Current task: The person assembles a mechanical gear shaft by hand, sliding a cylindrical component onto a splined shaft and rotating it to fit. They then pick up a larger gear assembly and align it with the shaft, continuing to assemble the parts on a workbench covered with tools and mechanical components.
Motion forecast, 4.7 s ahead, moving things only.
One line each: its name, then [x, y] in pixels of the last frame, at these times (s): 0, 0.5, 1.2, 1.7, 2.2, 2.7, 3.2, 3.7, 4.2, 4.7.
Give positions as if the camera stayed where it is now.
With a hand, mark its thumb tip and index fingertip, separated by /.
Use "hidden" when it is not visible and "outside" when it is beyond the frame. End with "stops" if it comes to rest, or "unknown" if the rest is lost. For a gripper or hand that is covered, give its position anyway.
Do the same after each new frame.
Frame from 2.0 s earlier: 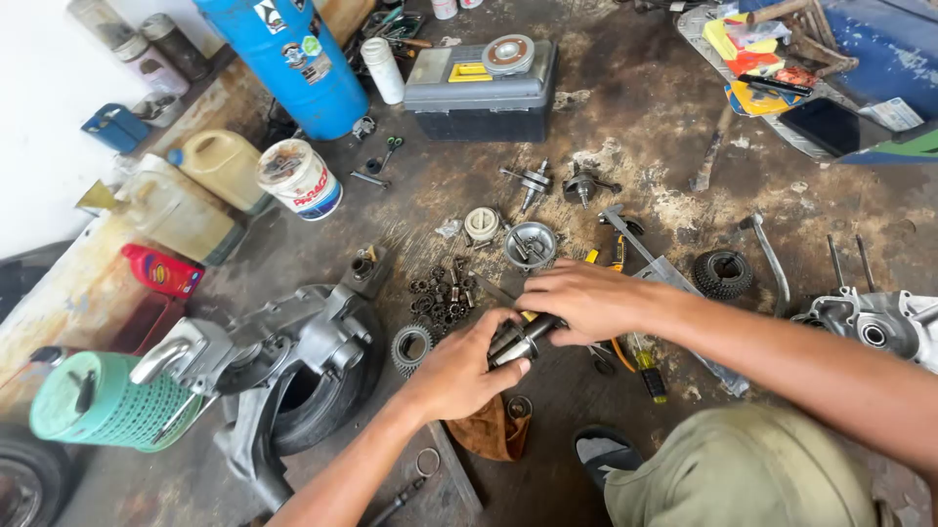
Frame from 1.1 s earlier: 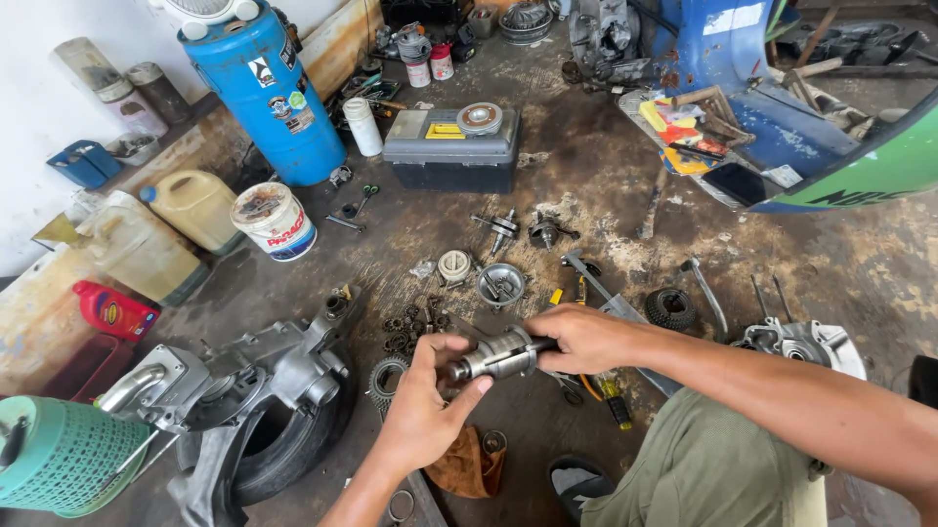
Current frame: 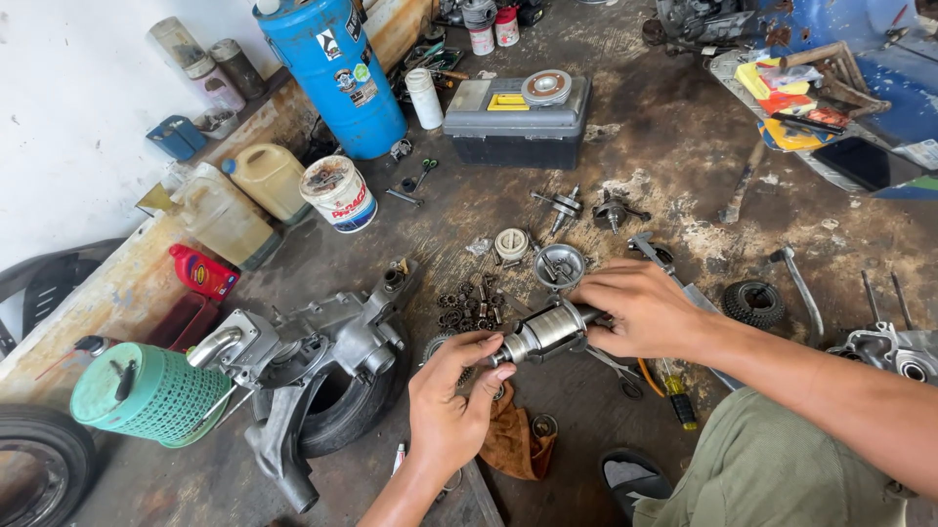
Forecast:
steel gear shaft with slotted cylindrical body: [554, 326] [549, 324] [540, 321] [537, 322] [544, 311] stops
left hand: [509, 369]/[497, 344] [499, 370]/[489, 347] [489, 360]/[481, 338] [486, 360]/[479, 337] [454, 354]/[447, 335] [450, 357]/[445, 336] [459, 362]/[450, 337] [462, 365]/[452, 328] [461, 361]/[454, 334] [463, 365]/[453, 338]
right hand: [592, 322]/[577, 303] [589, 318]/[574, 296] [588, 313]/[573, 297] [584, 314]/[572, 295] [593, 304]/[584, 285] [591, 302]/[581, 283] [593, 304]/[585, 284] [589, 304]/[580, 284] stops

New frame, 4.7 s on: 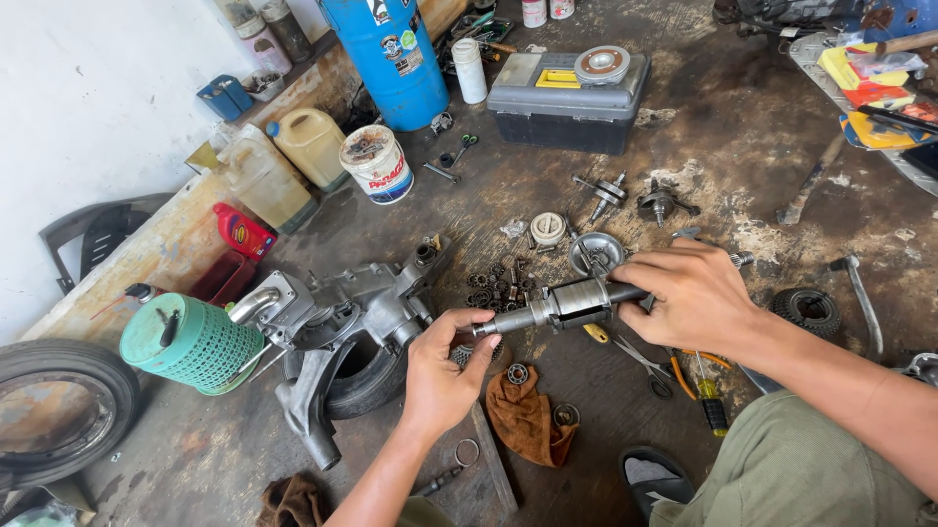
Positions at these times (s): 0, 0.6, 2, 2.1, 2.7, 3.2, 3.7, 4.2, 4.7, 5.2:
steel gear shaft with slotted cylindrical body: [579, 300] [575, 301] [572, 323] [572, 323] [564, 303] [563, 299] [555, 307] [554, 307] [550, 303] [548, 313]
left hand: [494, 343]/[487, 316] [493, 342]/[485, 317] [540, 418]/[548, 389] [539, 418]/[547, 389] [482, 356]/[477, 335] [469, 337]/[472, 319] [490, 337]/[484, 320] [408, 312]/[479, 312] [466, 330]/[479, 311] [477, 343]/[483, 320]
right hand: [633, 294]/[622, 278] [627, 296]/[619, 277] [615, 324]/[562, 299] [616, 323]/[562, 298] [601, 292]/[588, 280] [596, 292]/[594, 275] [593, 293]/[590, 282] [594, 293]/[588, 282] [603, 306]/[595, 292] [603, 314]/[589, 298]

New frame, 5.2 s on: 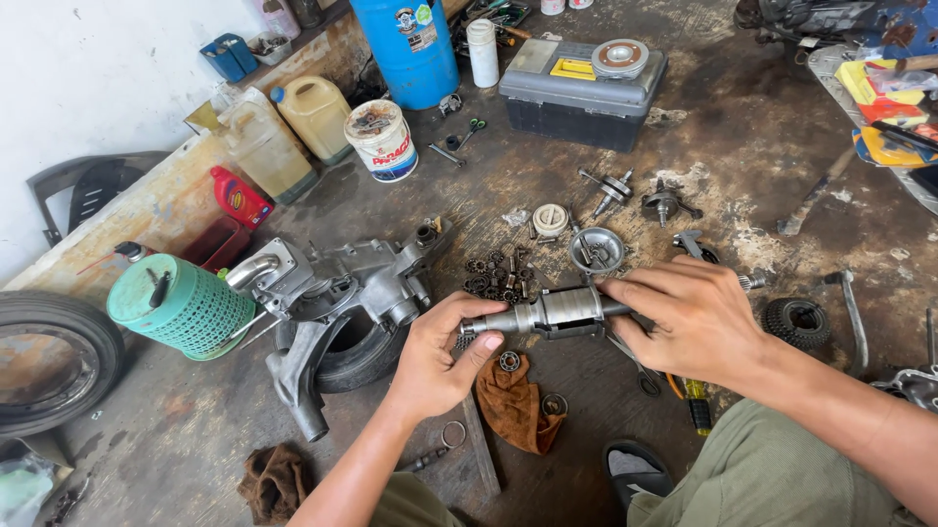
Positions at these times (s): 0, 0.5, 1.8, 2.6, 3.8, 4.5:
steel gear shaft with slotted cylindrical body: [569, 309] [575, 309] [576, 314] [580, 315] [568, 314] [582, 322]
left hand: [495, 332]/[503, 310] [505, 344]/[507, 315] [513, 349]/[511, 315] [510, 350]/[512, 317] [505, 339]/[506, 310] [520, 366]/[514, 344]

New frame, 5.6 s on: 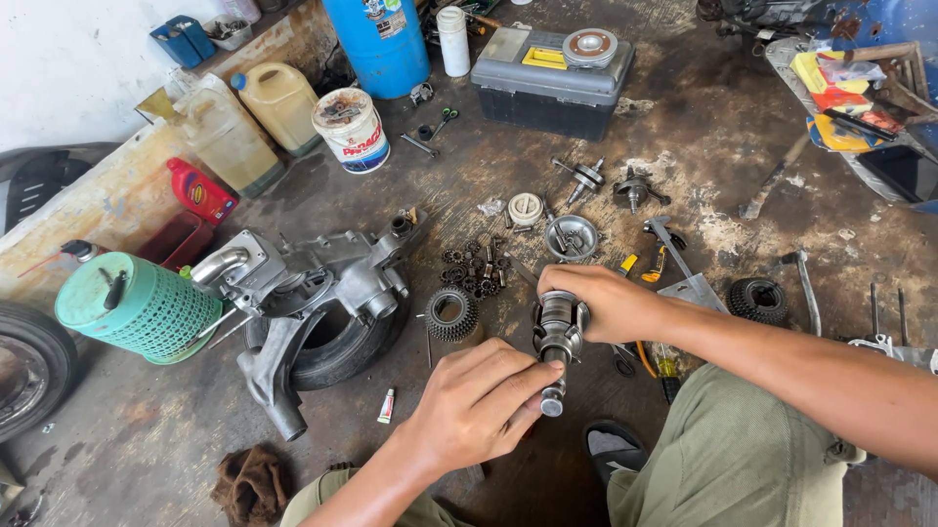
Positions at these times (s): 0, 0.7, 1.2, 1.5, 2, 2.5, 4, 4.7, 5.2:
steel gear shaft with slotted cylindrical body: [557, 322] [551, 315] [540, 314] [541, 314] [546, 329] [548, 332] [547, 327] [546, 309] [533, 308]
left hand: [542, 392]/[554, 370] [494, 325]/[494, 300] [488, 323]/[489, 303] [491, 327]/[489, 309] [483, 329]/[481, 318] [488, 331]/[484, 318] [490, 329]/[484, 318] [477, 315]/[474, 297] [455, 295]/[458, 277]
right hand: [572, 332]/[549, 303] [571, 339]/[545, 321] [559, 341]/[555, 333] [564, 336]/[558, 331] [592, 342]/[587, 345] [590, 343]/[591, 347] [582, 338]/[599, 346] [574, 326]/[562, 322] [567, 329]/[560, 330]

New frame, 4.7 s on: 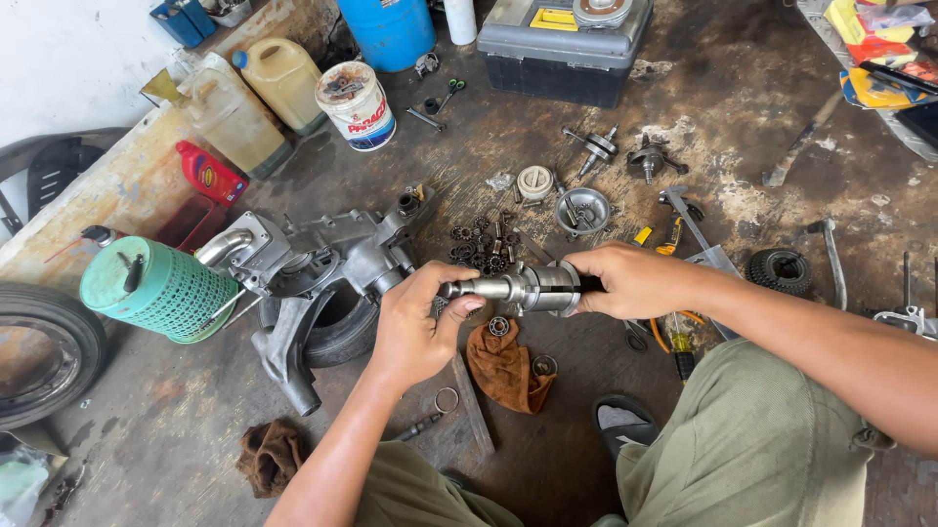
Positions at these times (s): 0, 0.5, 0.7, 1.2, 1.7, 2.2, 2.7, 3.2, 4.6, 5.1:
steel gear shaft with slotted cylindrical body: [548, 288] [535, 287] [530, 286] [524, 281] [556, 255] [580, 299] stops
left hand: [476, 296]/[473, 277] [455, 274]/[458, 256] [448, 269]/[453, 248] [449, 261]/[450, 233] [506, 295]/[504, 228] [503, 298]/[509, 274] [473, 265]/[488, 249] [434, 256]/[445, 234] [513, 356]/[519, 331] [506, 374]/[506, 347]
right hand: [578, 305]/[565, 300] [570, 308]/[563, 309] [568, 309]/[557, 305] [563, 304]/[550, 296] [588, 265]/[576, 260] [588, 311]/[595, 303] [588, 317]/[598, 307] [588, 317]/[594, 291] [562, 338]/[556, 318] [556, 348]/[548, 330]

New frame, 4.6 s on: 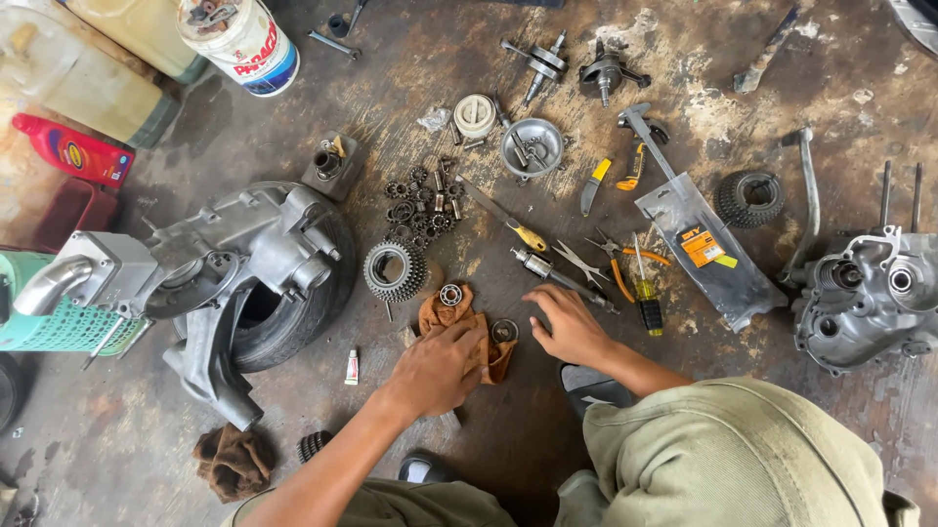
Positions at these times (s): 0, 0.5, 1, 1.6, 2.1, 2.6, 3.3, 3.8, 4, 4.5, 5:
thick metal bearing ring: [504, 331] [504, 331] [504, 331] [504, 331] [504, 331] [509, 309] [514, 310] [495, 276] stops
left hand: [477, 370]/[482, 333] [472, 388]/[471, 350] [445, 396]/[446, 360] [381, 376]/[381, 333] [440, 357]/[435, 338] [501, 339]/[491, 328] [502, 345]/[490, 331] [429, 360]/[407, 348] stops
right hand: [534, 321]/[525, 299] [529, 334]/[518, 314] [527, 343]/[517, 325] [535, 350]/[526, 333] [540, 340]/[534, 327] [521, 304]/[520, 296] [516, 307]/[520, 284] [500, 269]/[507, 261] [499, 271]/[505, 264] [502, 266]/[500, 254] [528, 302]/[524, 292]

